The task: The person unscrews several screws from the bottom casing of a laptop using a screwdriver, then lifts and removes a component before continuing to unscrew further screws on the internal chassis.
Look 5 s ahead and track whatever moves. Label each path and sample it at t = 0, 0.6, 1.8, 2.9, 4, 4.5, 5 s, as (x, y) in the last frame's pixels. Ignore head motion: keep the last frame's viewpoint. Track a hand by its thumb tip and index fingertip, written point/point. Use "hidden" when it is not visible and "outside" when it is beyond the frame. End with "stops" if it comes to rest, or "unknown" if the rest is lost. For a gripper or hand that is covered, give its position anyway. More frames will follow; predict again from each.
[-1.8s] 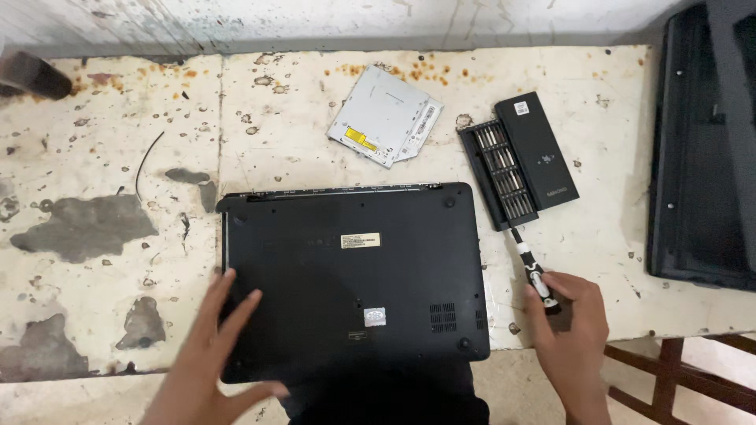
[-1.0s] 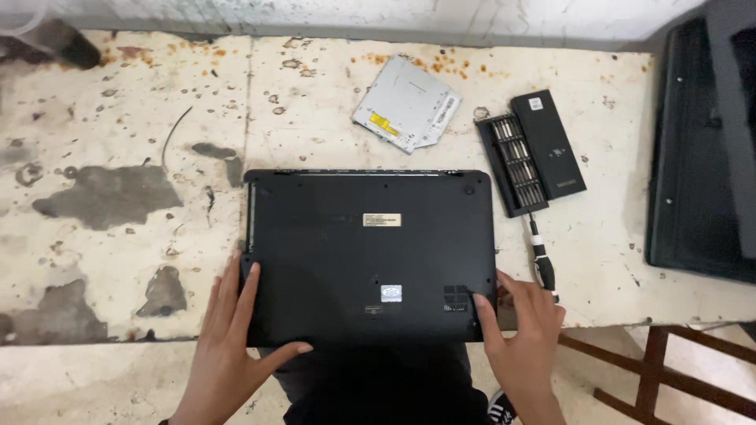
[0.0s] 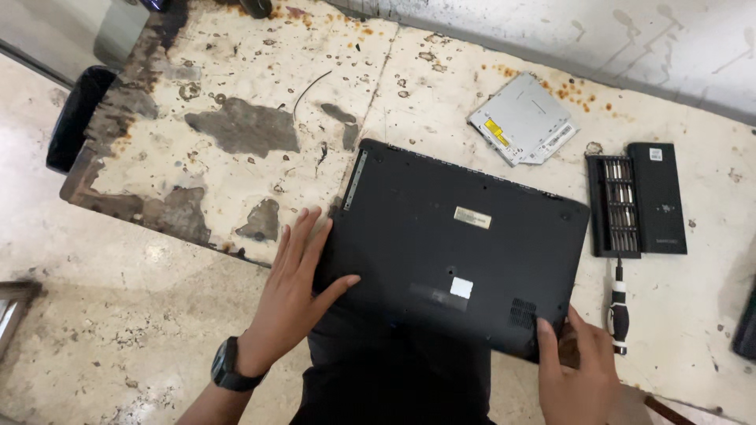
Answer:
black laptop: (451, 248) (449, 264) (443, 270) (444, 271) (463, 288) (453, 290) (441, 300)
left hand: (353, 279)/(332, 218) (355, 295)/(335, 250) (384, 331)/(372, 291) (318, 300)/(343, 298) (342, 310)/(370, 301) (339, 309)/(357, 322) (328, 316)/(338, 304)
right hand: (544, 325)/(569, 308) (544, 339)/(564, 330) (511, 368)/(472, 382) (552, 372)/(523, 371) (472, 367)/(431, 389) (575, 371)/(539, 377) (565, 294)/(584, 267)

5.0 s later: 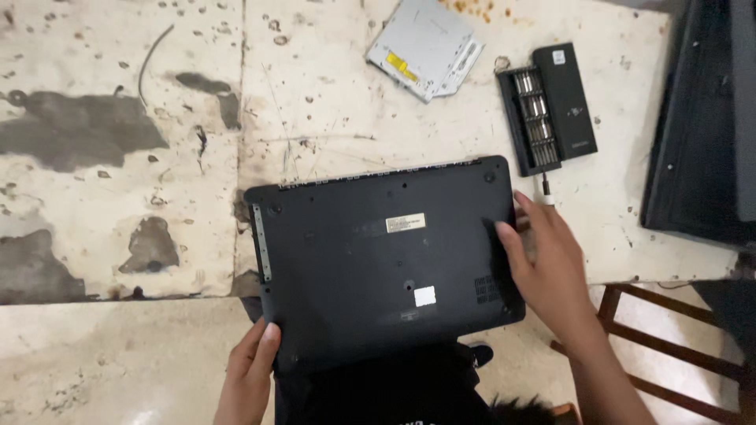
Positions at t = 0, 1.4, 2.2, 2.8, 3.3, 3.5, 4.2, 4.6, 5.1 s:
black laptop: (389, 262) (393, 206) (381, 220) stops
black and white screwdriver: (548, 203) (548, 203) (548, 203) (677, 142) (573, 109) (559, 118) (546, 109) (547, 114) (539, 116)
left hand: (274, 323)/(282, 302) (258, 246)/(241, 275) (267, 230)/(248, 219) (351, 105)/(356, 97) (360, 136)/(361, 118) (359, 137)/(362, 119) (358, 167)/(373, 128) (355, 158)/(369, 130) (381, 184)/(401, 121)
right hand: (503, 227)/(514, 194) (509, 130)/(505, 136) (554, 197)/(581, 183) (687, 144)/(712, 126) (579, 102)/(627, 82) (556, 111)/(608, 90) (534, 129)/(588, 82) (526, 128)/(594, 87) (521, 130)/(580, 98)

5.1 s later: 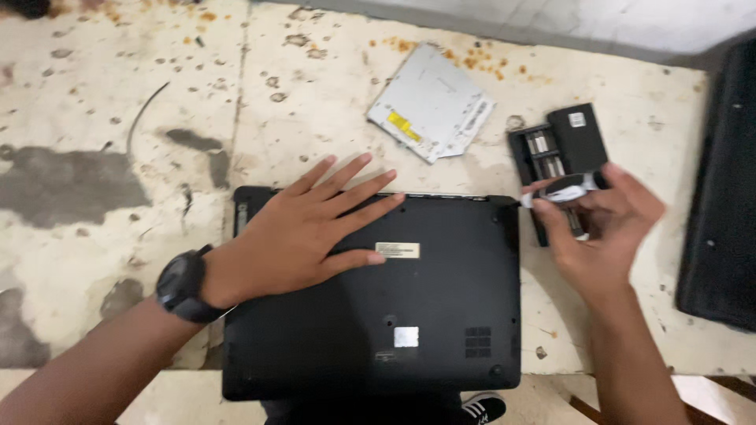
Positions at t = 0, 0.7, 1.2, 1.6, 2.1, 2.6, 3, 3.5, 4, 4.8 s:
black and white screwdriver: (562, 189) (567, 190) (594, 191) (454, 180) (447, 193) (431, 210) (413, 281) (415, 335) (437, 338) (569, 402)
left hand: (377, 260)/(403, 194) (384, 261)/(409, 194) (381, 274)/(405, 192) (369, 285)/(391, 189) (372, 283)/(389, 189) (369, 287)/(387, 192) (376, 282)/(390, 190) (375, 283)/(389, 192) (377, 282)/(389, 191) (381, 284)/(400, 196)
right hand: (541, 204)/(610, 181) (541, 207)/(616, 177) (562, 199)/(655, 192) (440, 191)/(486, 165) (423, 206)/(479, 177) (421, 205)/(463, 202) (409, 280)/(443, 259) (407, 335)/(444, 327) (422, 342)/(418, 317) (555, 391)/outside

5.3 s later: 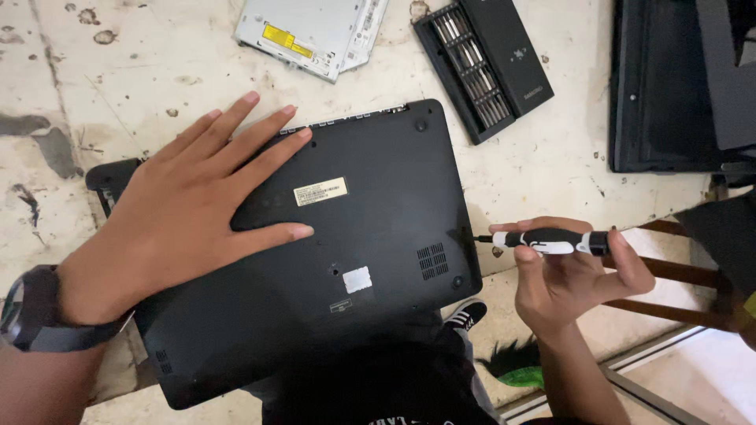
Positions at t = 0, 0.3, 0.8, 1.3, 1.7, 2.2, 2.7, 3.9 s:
black and white screwdriver: (546, 241) (538, 227) (513, 231) (512, 231) (552, 285) (533, 298) (543, 305) (468, 323)
left hand: (301, 231)/(308, 129) (301, 231)/(305, 129) (299, 231)/(304, 127) (300, 231)/(310, 123) (302, 230)/(307, 125) (300, 228)/(306, 127) (298, 225)/(304, 129) (309, 231)/(291, 141)
right hand: (524, 245)/(609, 237) (515, 225)/(598, 225) (502, 247)/(560, 231) (494, 244)/(552, 235) (527, 292)/(611, 287) (584, 319)/(508, 280) (592, 322)/(505, 285) (433, 319)/(436, 305)

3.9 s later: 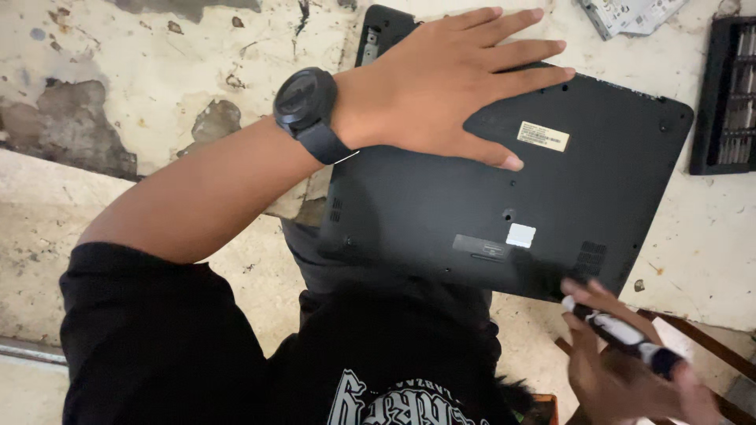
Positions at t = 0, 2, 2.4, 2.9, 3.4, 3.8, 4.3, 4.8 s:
black and white screwdriver: (617, 332) (490, 267) (379, 269) (321, 289) (497, 192) (383, 116) (333, 146) outside
left hand: (516, 167)/(564, 72) (543, 163)/(588, 72) (547, 161)/(595, 69) (512, 39)/(579, 35) outside (356, 231)/(372, 36) (354, 223)/(366, 43) (353, 230)/(367, 34)
right hand: (577, 310)/(582, 299) (432, 253)/(459, 248) (354, 264)/(351, 246) (329, 296)/(322, 308) (460, 182)/(593, 209) (370, 135)/(414, 84) (347, 170)/(316, 116) (412, 4)/outside

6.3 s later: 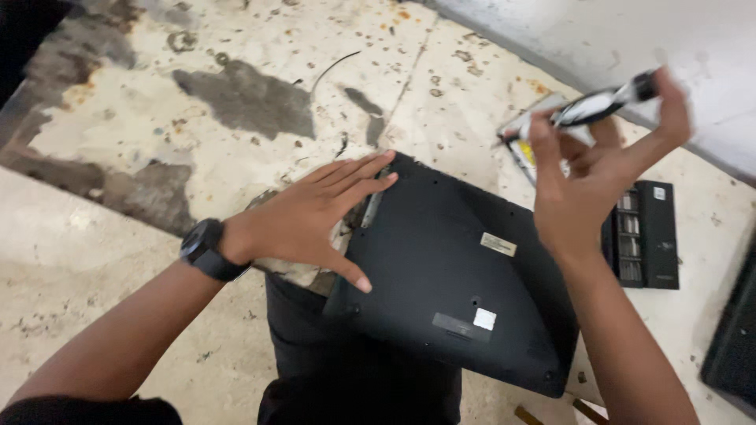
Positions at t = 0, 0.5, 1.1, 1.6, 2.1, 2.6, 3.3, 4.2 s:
black and white screwdriver: (588, 109) (475, 150) (462, 158) (594, 190) (546, 206) (562, 203) (717, 191) (752, 212)
silver optical drive with yellow label: (539, 142) (539, 142) (539, 142) (539, 142) (539, 142) (539, 142) (539, 142) (586, 162)
left hand: (368, 286)/(399, 176) (369, 287)/(401, 177) (370, 286)/(402, 180) (375, 285)/(409, 177) (373, 285)/(409, 176) (376, 283)/(414, 177) (560, 160)/(542, 126) (599, 158)/(578, 162)
right hand: (539, 112)/(653, 84) (450, 169)/(500, 129) (448, 179)/(480, 136) (559, 196)/(645, 176) (520, 219)/(582, 202) (529, 212)/(600, 191) (674, 178)/outside (707, 194)/outside

